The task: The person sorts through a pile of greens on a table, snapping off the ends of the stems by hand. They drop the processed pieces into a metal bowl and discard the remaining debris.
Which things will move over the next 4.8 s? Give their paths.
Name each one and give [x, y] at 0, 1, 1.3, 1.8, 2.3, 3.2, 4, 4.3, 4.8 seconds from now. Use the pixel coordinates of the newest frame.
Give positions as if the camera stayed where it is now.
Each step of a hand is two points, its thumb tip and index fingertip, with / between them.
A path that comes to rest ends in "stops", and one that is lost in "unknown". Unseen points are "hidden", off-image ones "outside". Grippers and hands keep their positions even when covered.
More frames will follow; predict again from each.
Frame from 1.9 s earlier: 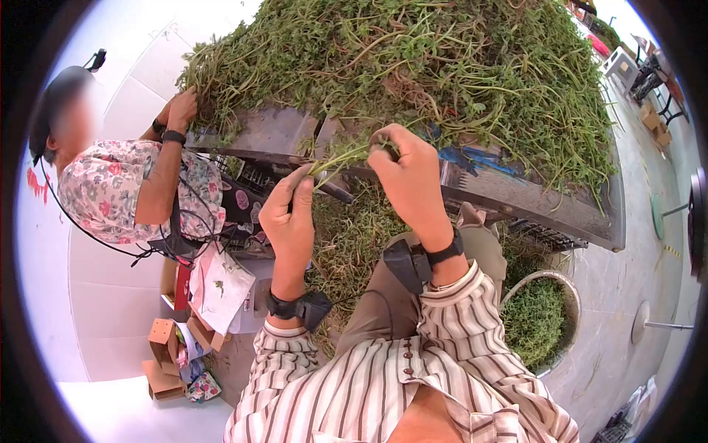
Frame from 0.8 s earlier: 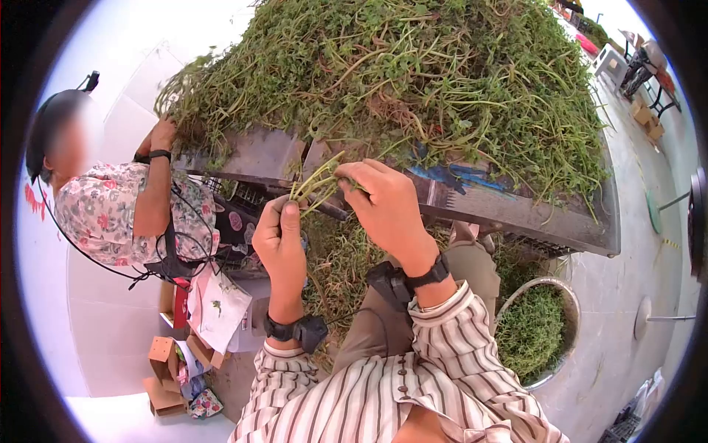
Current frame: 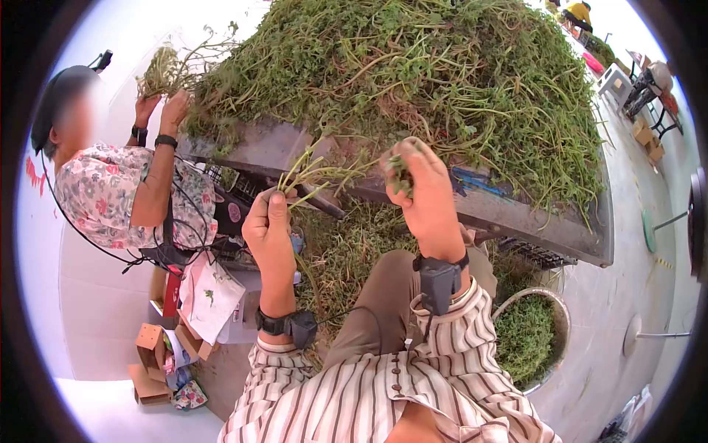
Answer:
branched green stem: [283, 189] [320, 196] [329, 194] [331, 194] [243, 216] [254, 249] [313, 234] [369, 197] [400, 172]
left hand: [277, 192]/[289, 193] [314, 198]/[318, 193] [323, 199]/[325, 193] [317, 198]/[320, 189] [237, 210]/[246, 207] [209, 221]/[228, 202] [283, 227]/[300, 195] [303, 223]/[301, 185] [328, 222]/[330, 189]
right hand: [408, 147]/[399, 152] [379, 161]/[374, 153] [389, 160]/[380, 155] [398, 161]/[389, 150] [493, 152]/[485, 144] [576, 308]/[573, 294] [398, 301]/[388, 292] [424, 283]/[426, 265] [438, 272]/[440, 254]

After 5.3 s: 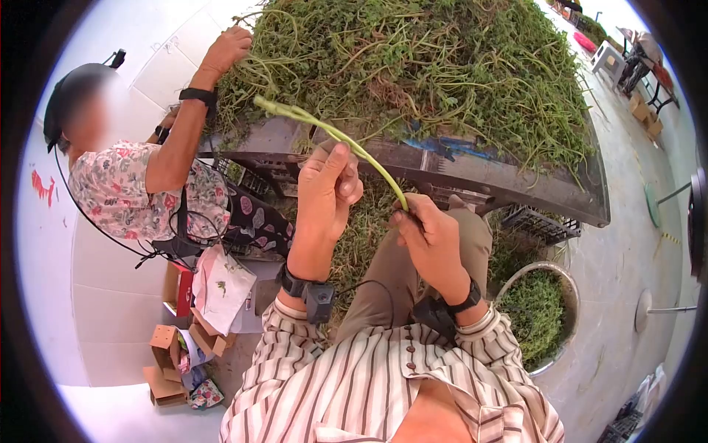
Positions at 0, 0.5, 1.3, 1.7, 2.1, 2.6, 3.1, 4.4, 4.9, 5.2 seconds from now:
branched green stem: [348, 142] [346, 147] [389, 166] [456, 149] [421, 170] [595, 226] [567, 279] hidden hidden hidden
thin green stem: hidden hidden [373, 134] [373, 134] [373, 134] [373, 134] [373, 134] [373, 134] [388, 117] [378, 125]
left hand: [336, 145]/[344, 153] [333, 145]/[351, 140] [387, 187]/[388, 185] [322, 171]/[326, 175] [385, 186]/[383, 181] [389, 189]/[390, 174] [382, 206]/[382, 198] [351, 210]/[353, 201] [351, 157]/[348, 134] [341, 155]/[339, 143]
right hand: [399, 219]/[400, 203] [394, 215]/[396, 199] [396, 184]/[396, 171] [433, 170]/[433, 166] [396, 192]/[396, 177] [575, 205]/[569, 194] [564, 276]/[559, 275] [376, 125]/[366, 128] [436, 90]/[425, 89] [421, 94]/[408, 94]

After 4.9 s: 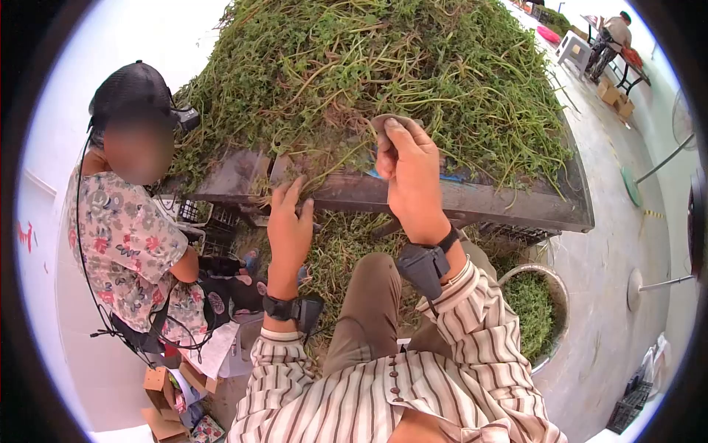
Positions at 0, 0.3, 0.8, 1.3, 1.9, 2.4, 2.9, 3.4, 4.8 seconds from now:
thin green stem: [335, 168] [329, 172] [316, 179] [306, 175] [281, 212] [284, 192] [277, 221] [279, 214] [362, 133]
left hand: [308, 202]/[302, 177] [298, 200]/[294, 187] [300, 203]/[296, 188] [288, 197]/[291, 187] [270, 247]/[272, 237] [262, 239]/[259, 223] [253, 222]/[254, 208] [237, 222]/[241, 217] [316, 93]/[311, 73]
right hand: [392, 122]/[379, 122] [375, 129]/[361, 131] [355, 140]/[343, 144] [328, 159]/[318, 166] [293, 199]/[292, 212] [296, 209]/[306, 219] [300, 228]/[303, 226] [297, 225]/[300, 223] [359, 149]/[358, 157]

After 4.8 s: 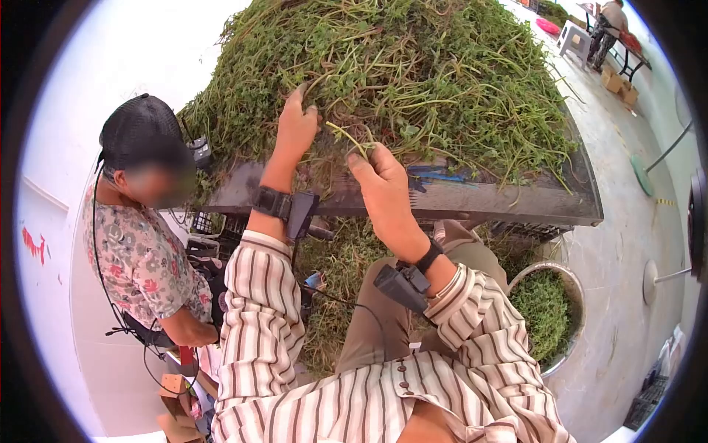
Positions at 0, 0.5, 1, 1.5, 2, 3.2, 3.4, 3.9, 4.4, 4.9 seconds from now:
thin green stem: [354, 142] [354, 147] [337, 164] [340, 151] [332, 148] [315, 154] [319, 154] [305, 168] [299, 172] [301, 173]
long pale green stem: [317, 81] [328, 99] [327, 141] [345, 158] [336, 156] [324, 146] [326, 142] [305, 148] [303, 158] [297, 153]
left hand: [313, 105]/[307, 85] [307, 120]/[303, 115] [295, 200]/[291, 185] [308, 223]/[308, 210] [306, 245]/[306, 231] [272, 208]/[281, 211] [284, 211]/[289, 215] [292, 173]/[295, 162] [255, 155]/[256, 145] [252, 146]/[253, 133]
right hand: [355, 157]/[355, 165] [351, 163]/[356, 173] [335, 177]/[332, 185] [336, 166]/[337, 174] [331, 165]/[332, 177] [322, 177]/[319, 180] [324, 175]/[320, 178] [312, 184]/[309, 189] [309, 190]/[313, 195] [310, 187]/[316, 188]

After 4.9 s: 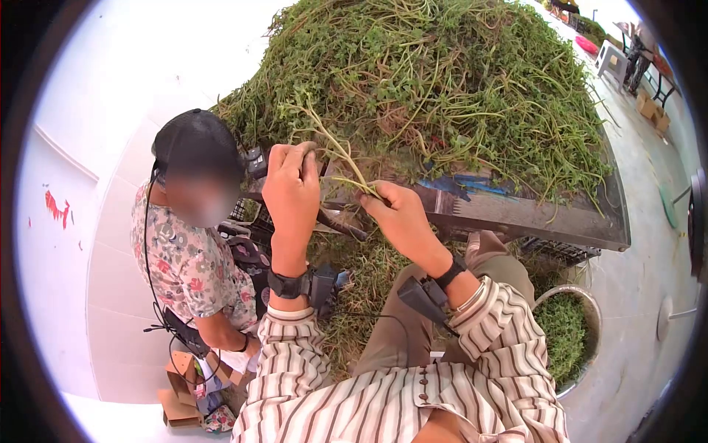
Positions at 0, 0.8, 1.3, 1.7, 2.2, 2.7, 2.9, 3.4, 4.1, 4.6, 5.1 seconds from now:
thin green stem: [356, 185] [354, 174] [362, 164] [365, 162] [362, 161] [367, 156] [364, 156] [371, 150] [361, 155] [367, 155] [370, 152]
long pale green stem: [353, 166] [352, 160] [362, 150] [366, 148] [360, 150] [363, 151] [361, 151] [371, 132] [355, 144] [364, 148] [367, 141]
left hand: [308, 156]/[310, 143] [328, 151]/[327, 142] [287, 146]/[294, 145] [305, 148]/[306, 139] [323, 136]/[323, 127] [315, 146]/[313, 138] [309, 146]/[308, 139] [278, 137]/[285, 138] [303, 112]/[304, 105] [307, 127]/[308, 119] [283, 116]/[287, 117]
right hand: [365, 200]/[369, 199] [369, 193]/[377, 200] [376, 184]/[377, 191] [377, 179]/[376, 185] [374, 180]/[375, 188] [378, 173]/[377, 184] [377, 172]/[377, 183] [384, 171]/[380, 175] [372, 176]/[373, 183] [375, 171]/[376, 180] [375, 167]/[375, 178]

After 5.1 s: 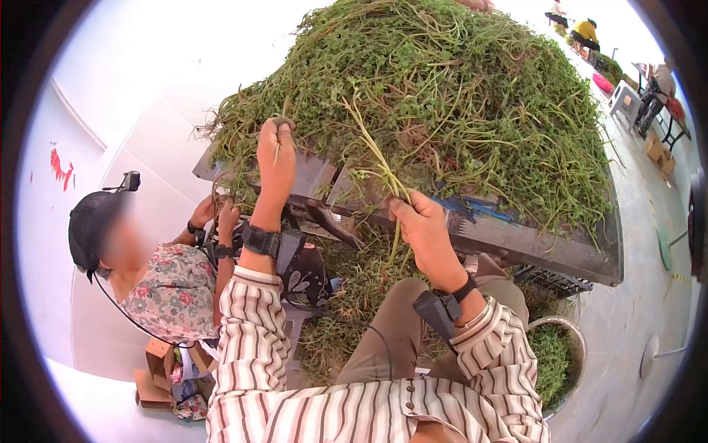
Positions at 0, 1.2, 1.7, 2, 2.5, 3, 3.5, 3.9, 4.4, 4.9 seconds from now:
thin green stem: [389, 183] [371, 187] [374, 191] [378, 190] [380, 186] [387, 175] [398, 178] [388, 177] [413, 172] [409, 169]
long pale green stem: [387, 169] [370, 175] [369, 178] [373, 175] [380, 173] [390, 160] [392, 162] [390, 164] [424, 164] [423, 165]
left hand: [284, 125]/[288, 126] [298, 114]/[298, 113] [328, 126]/[333, 112] [314, 136]/[314, 127] [272, 108]/[273, 106] [361, 164]/[360, 161] [307, 143]/[307, 151] [382, 179]/[380, 181] [339, 159]/[344, 166] [360, 173]/[362, 181]
right hand: [394, 201]/[393, 212] [382, 202]/[383, 214] [380, 208]/[385, 216] [387, 206]/[392, 215] [391, 202]/[396, 214] [396, 195]/[403, 207] [402, 190]/[401, 208] [395, 192]/[393, 206] [422, 177]/[411, 188] [409, 183]/[401, 188]

